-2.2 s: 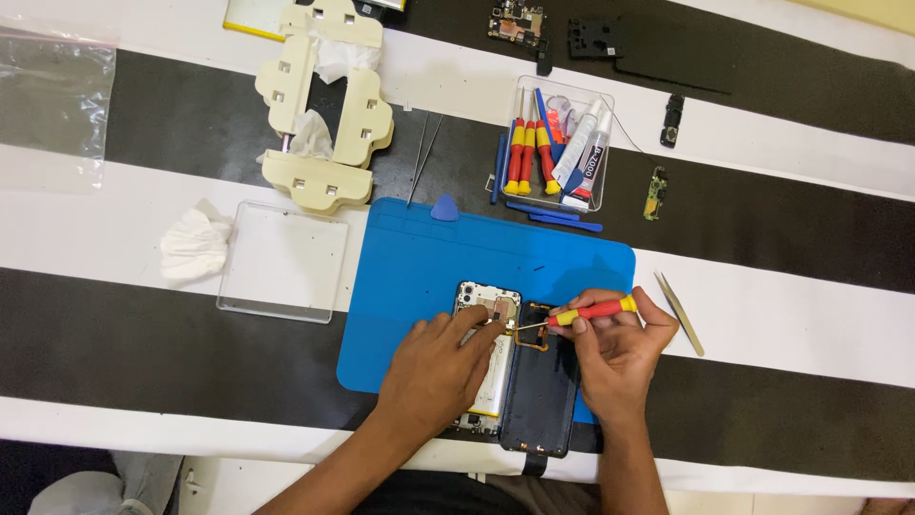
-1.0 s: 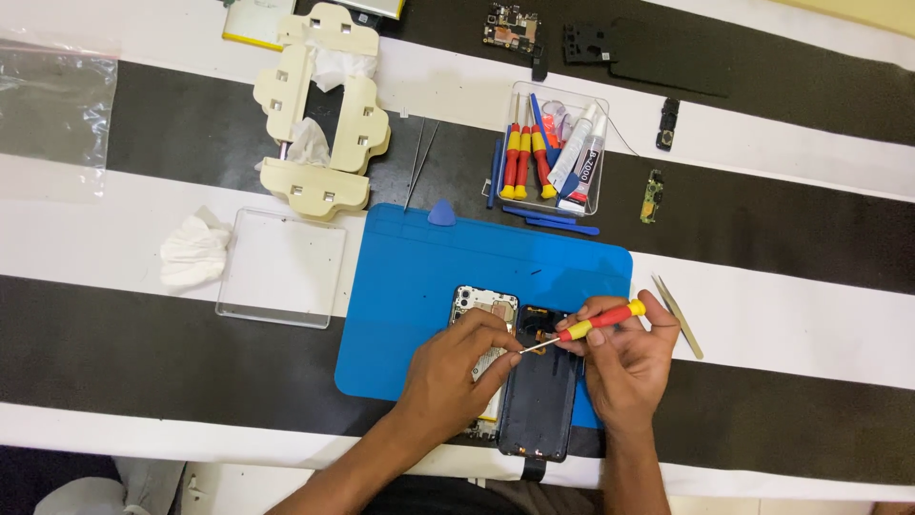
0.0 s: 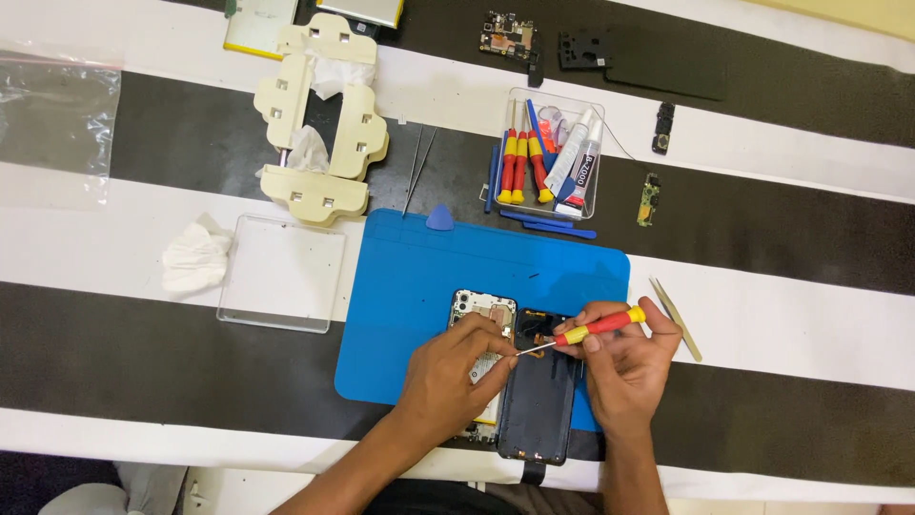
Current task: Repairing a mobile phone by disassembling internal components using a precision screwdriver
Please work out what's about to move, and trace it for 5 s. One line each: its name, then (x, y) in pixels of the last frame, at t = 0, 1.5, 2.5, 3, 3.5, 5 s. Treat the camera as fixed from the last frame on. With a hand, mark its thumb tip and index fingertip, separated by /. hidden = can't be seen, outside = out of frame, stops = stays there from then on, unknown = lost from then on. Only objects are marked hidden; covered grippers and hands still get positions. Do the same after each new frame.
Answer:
red and yellow precision screwdriver: (593, 328) (583, 328) (578, 332) (579, 332) (577, 331) (544, 335)
left hand: (511, 358)/(510, 353) (476, 361)/(498, 332) stops
right hand: (590, 341)/(642, 304) (576, 337)/(631, 317) (571, 341)/(626, 323) (570, 340)/(626, 322) (568, 341)/(622, 325) (533, 354)/(556, 327)

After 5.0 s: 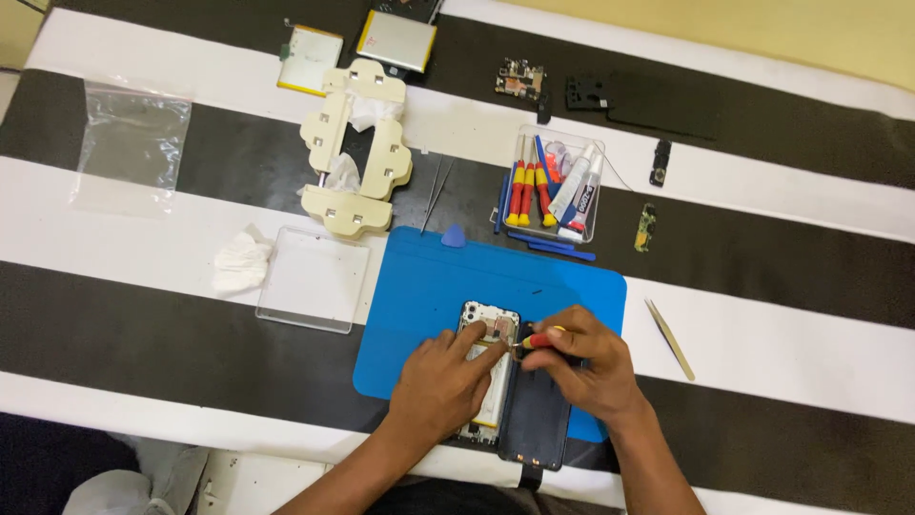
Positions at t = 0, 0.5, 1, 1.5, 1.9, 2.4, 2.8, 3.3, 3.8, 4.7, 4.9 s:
right hand: (530, 357)/(549, 331) (547, 346)/(549, 332) (538, 352)/(555, 324) (543, 345)/(542, 329) (550, 344)/(547, 333) (549, 347)/(547, 337) (552, 340)/(549, 335) (543, 339)/(534, 333) (543, 340)/(550, 325) (546, 343)/(565, 330) (558, 349)/(548, 344)

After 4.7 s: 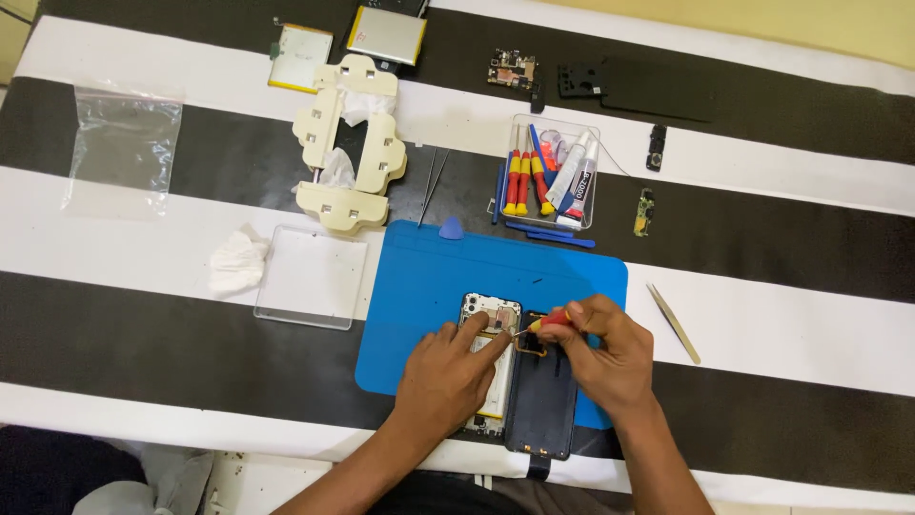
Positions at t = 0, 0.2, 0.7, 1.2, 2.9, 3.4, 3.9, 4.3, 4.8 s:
red and yellow precision screwdriver: (552, 319) (543, 331) (531, 327) (538, 324) (596, 337) (596, 337) (601, 336) (619, 324) (619, 324)
left hand: (485, 358)/(504, 333) (484, 357)/(504, 331) (484, 357)/(505, 329) (485, 361)/(504, 332) (495, 485)/(509, 414) unknown
right hand: (548, 331)/(568, 316) (561, 335)/(551, 330) (539, 337)/(533, 321) (554, 325)/(544, 328) unknown

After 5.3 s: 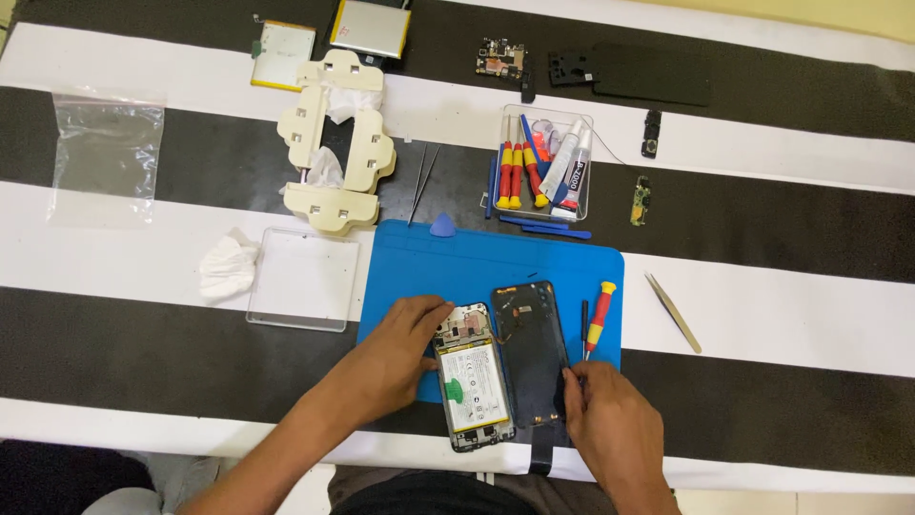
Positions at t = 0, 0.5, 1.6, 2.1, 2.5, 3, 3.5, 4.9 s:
black phone back cover: (535, 355) (534, 353) (535, 347) (534, 346) (526, 340) (517, 330) (509, 323) (509, 314)
left hand: (433, 368)/(451, 307) (418, 351)/(494, 303) (448, 421)/(436, 311) (446, 398)/(427, 294) (446, 396)/(430, 299) (449, 395)/(418, 313) (457, 392)/(416, 321) (424, 337)/(410, 284)
right hand: (565, 384)/(580, 379) (551, 439)/(539, 410) (508, 436)/(524, 434) (548, 417)/(583, 382) (549, 411)/(552, 398) (543, 398)/(545, 385) (547, 386)/(548, 371) (680, 240)/(674, 240)

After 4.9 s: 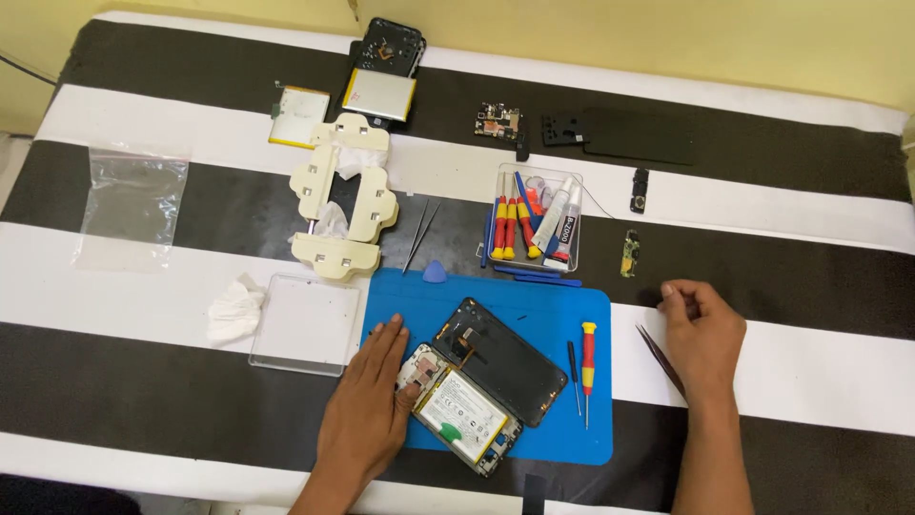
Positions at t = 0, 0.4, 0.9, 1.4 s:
left hand: (418, 382)/(407, 329) (391, 375)/(403, 337) stops

